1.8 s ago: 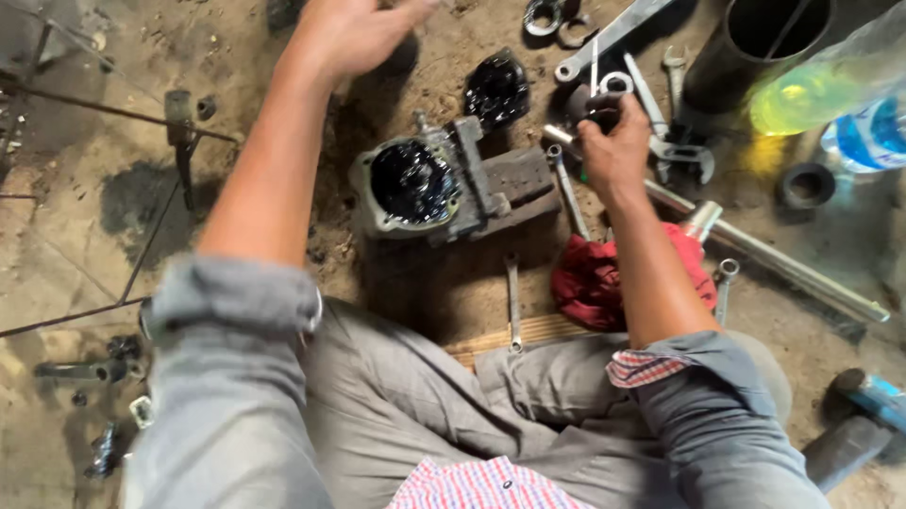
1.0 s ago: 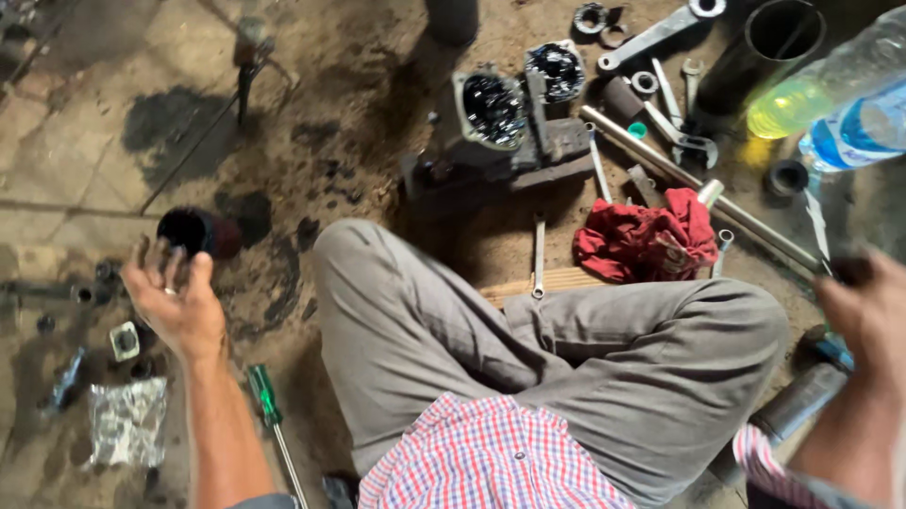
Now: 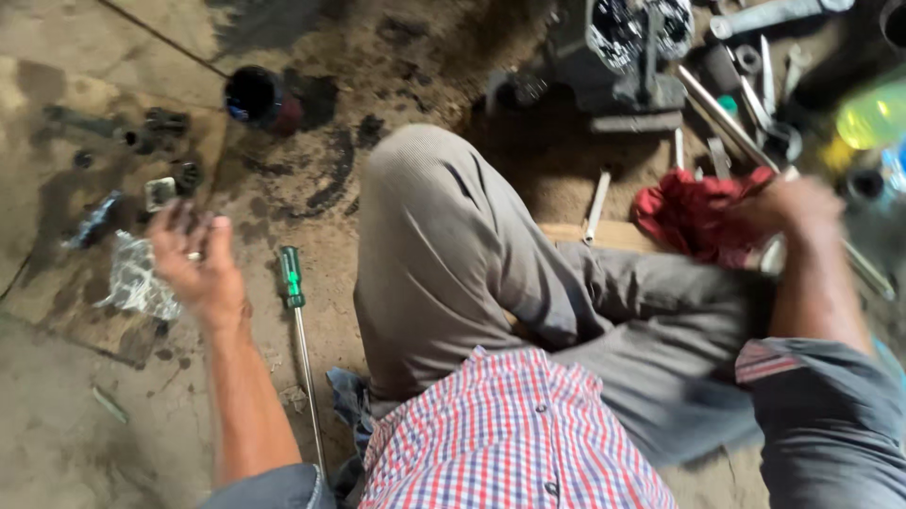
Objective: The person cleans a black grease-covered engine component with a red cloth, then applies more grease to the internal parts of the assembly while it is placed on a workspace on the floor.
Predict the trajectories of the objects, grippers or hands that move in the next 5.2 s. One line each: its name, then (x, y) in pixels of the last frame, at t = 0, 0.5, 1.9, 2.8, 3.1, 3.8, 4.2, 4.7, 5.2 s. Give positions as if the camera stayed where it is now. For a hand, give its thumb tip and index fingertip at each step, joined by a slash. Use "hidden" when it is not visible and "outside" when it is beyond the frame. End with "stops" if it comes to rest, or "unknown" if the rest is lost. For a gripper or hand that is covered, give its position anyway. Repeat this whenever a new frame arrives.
red cloth: (701, 215) outside outside (517, 149) (555, 165) (545, 212) (522, 215) stops
left hand: (226, 222)/(178, 197) outside (896, 116)/outside (503, 116)/(517, 113) (561, 148)/(576, 179) (562, 192)/(537, 155) (278, 54)/(265, 53) (422, 37)/(401, 11) (247, 141)/(242, 140)
right hand: (723, 218)/(766, 201) outside outside (534, 203)/(541, 154) (565, 180)/(572, 127) (584, 179)/(595, 152) (692, 118)/(707, 87) (607, 58)/outside (583, 81)/(591, 7)

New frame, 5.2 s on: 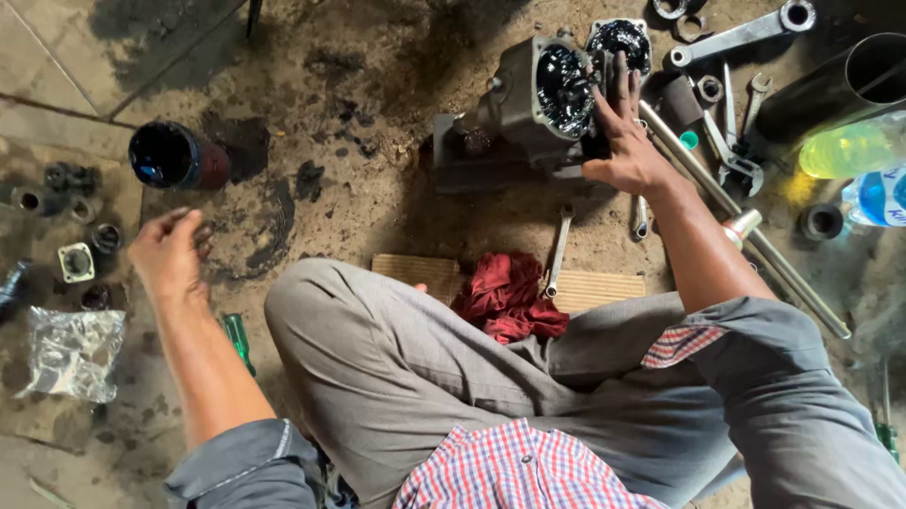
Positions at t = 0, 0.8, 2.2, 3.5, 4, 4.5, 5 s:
round tub of black grease: (176, 156) (182, 160) (534, 216) (526, 193) (514, 197) stops
left hand: (194, 213)/(187, 209) (187, 180)/(197, 191) (508, 214)/(494, 224) (507, 198)/(490, 208) (500, 203)/(484, 219) stops
right hand: (586, 166)/(591, 84) (615, 152)/(609, 86) (603, 183)/(606, 88) (561, 249)/(537, 211) (571, 215)/(573, 172) (542, 204)/(566, 172) (599, 179)/(543, 211)

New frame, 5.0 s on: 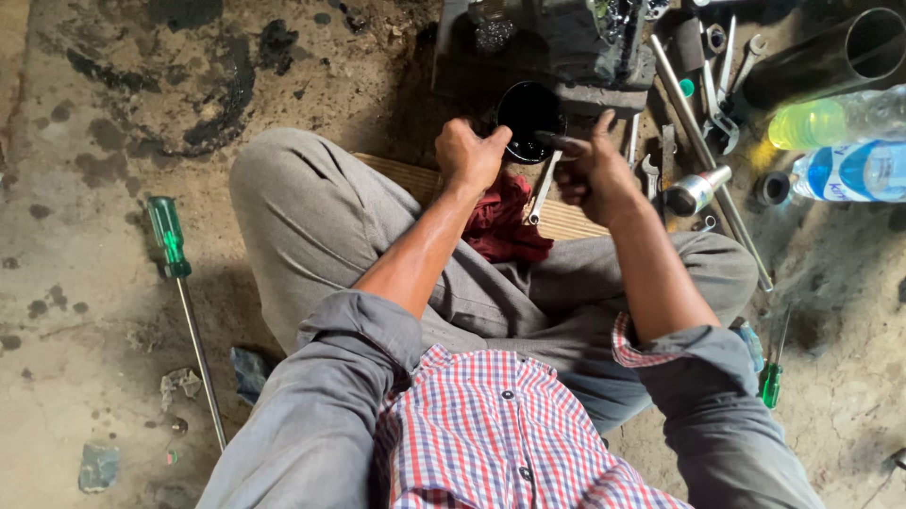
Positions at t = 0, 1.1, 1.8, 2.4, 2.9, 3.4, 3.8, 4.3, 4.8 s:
left hand: (504, 130)/(480, 142) (499, 129)/(478, 141) (493, 128)/(471, 146) (498, 149)/(482, 154) (497, 148)/(482, 153) (499, 144)/(478, 157) (502, 137)/(481, 152) (505, 131)/(482, 148) (497, 129)/(477, 144)
right hand: (614, 114)/(541, 143) (547, 136)/(604, 123) (584, 187)/(575, 142) (649, 101)/(645, 8) (642, 120)/(635, 21) (635, 75)/(635, 1) (628, 50)/(629, 4) (632, 110)/(655, 16) (563, 197)/(540, 141)

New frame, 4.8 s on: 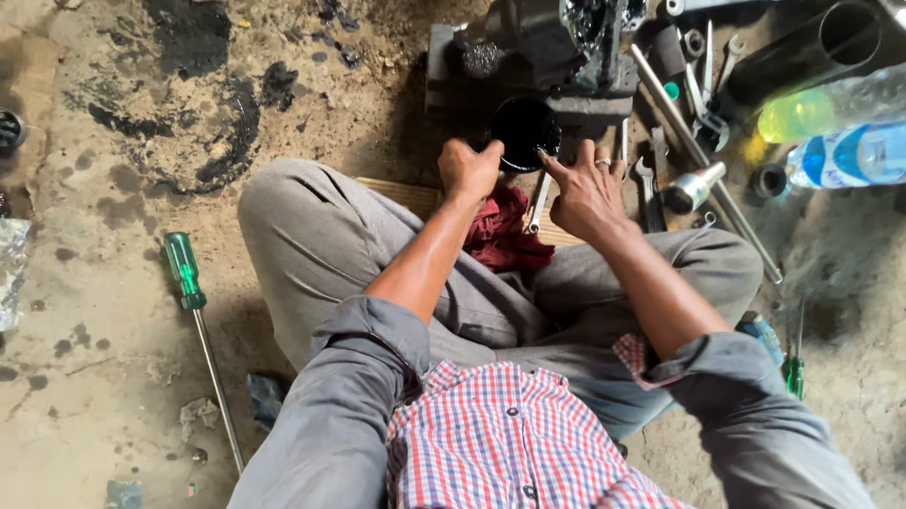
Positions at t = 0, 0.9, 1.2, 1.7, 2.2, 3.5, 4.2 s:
right hand: (567, 203)/(540, 151) (571, 186)/(554, 160) (586, 147)/(588, 136) (516, 142)/(524, 101) (560, 136)/(563, 119) (577, 195)/(541, 146) (563, 133)/(583, 132)

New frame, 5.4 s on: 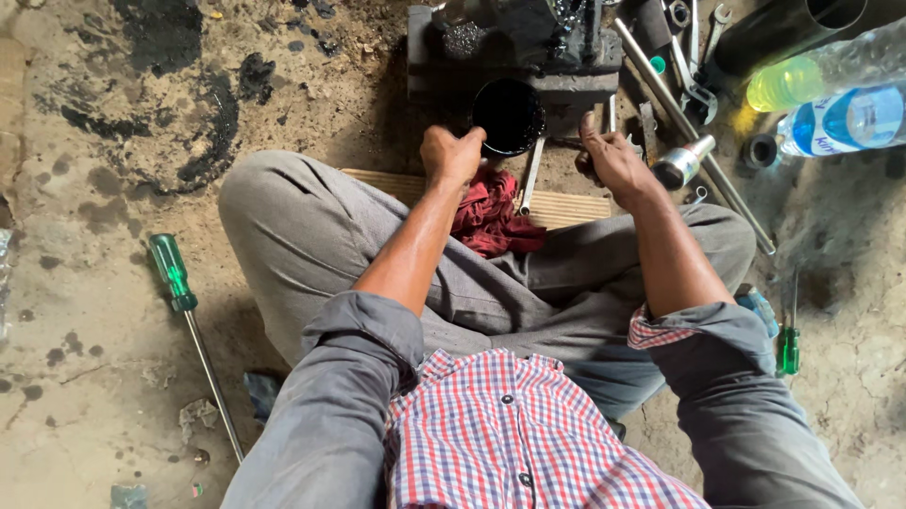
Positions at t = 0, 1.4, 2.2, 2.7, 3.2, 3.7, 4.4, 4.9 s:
red cloth: (495, 215) (504, 221) (520, 220) (66, 250) hidden hidden hidden hidden
round tub of black grease: (505, 117) (533, 127) stops
grease-filled metal gear housing: (545, 25) (545, 25) (545, 25) (545, 25) (545, 25) (545, 25) (547, 21) outside
small steel combination wrench: (532, 174) (555, 157) (722, 107) stops
left hand: (480, 132)/(469, 147) (477, 173)/(469, 168) (494, 206)/(505, 177) (34, 287)/(6, 254) (131, 247)/(112, 234) outside outside outside
right hand: (589, 118)/(582, 155) (529, 165)/(575, 125) (702, 107)/(762, 91) (717, 94)/(734, 89) (716, 86)/(736, 82) (642, 58)/(640, 57) (607, 65)/(630, 39) (610, 25)/(639, 4)

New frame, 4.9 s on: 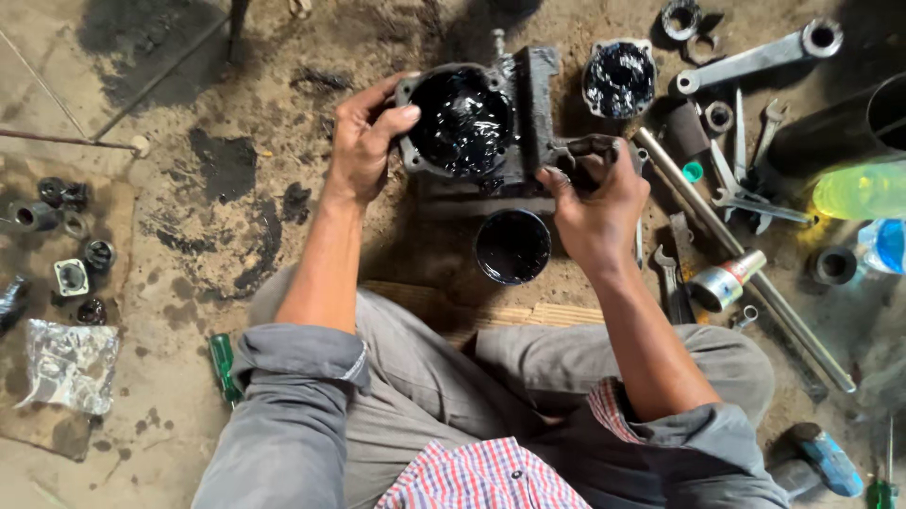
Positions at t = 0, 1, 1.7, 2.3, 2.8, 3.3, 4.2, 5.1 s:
grease-filled metal gear housing: (474, 124) (448, 109) (450, 116) (524, 117) (517, 133) (525, 132) (551, 136) (521, 134)
left hand: (410, 117)/(418, 84) (387, 112)/(394, 67) (391, 108)/(399, 70) (497, 85)/(496, 56) (493, 105)/(473, 59) (498, 99)/(478, 48) unknown
right hand: (546, 165)/(571, 146) (522, 146)/(551, 128) (557, 154)/(563, 154) (590, 169)/(601, 161) (575, 174)/(589, 153) (571, 180)/(597, 165) (546, 214)/(627, 121) (520, 196)/(599, 45)

